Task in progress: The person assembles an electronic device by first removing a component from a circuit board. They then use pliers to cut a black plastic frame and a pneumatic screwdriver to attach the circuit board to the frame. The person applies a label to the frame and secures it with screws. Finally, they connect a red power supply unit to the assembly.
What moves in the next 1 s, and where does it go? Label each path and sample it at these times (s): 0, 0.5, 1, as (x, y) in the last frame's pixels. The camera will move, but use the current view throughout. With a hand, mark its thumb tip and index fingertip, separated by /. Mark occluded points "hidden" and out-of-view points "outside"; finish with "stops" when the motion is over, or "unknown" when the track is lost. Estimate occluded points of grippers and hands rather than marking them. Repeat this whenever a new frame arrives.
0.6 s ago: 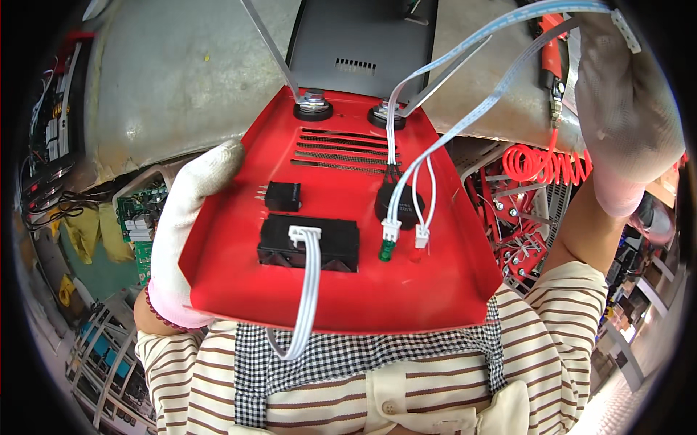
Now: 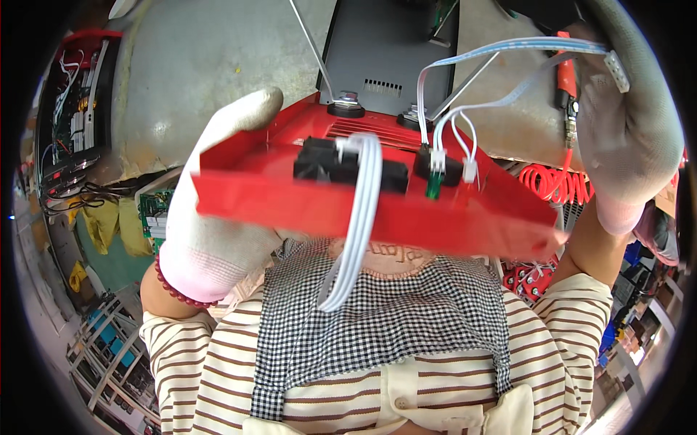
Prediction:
red front panel with knobs and wires: (365, 185) (369, 59) (360, 88)
blue-white ribbon cables with connector: (523, 54) (508, 73) hidden
left hand: (254, 116)/(298, 95) (303, 116)/(294, 95) (324, 123)/(313, 86)

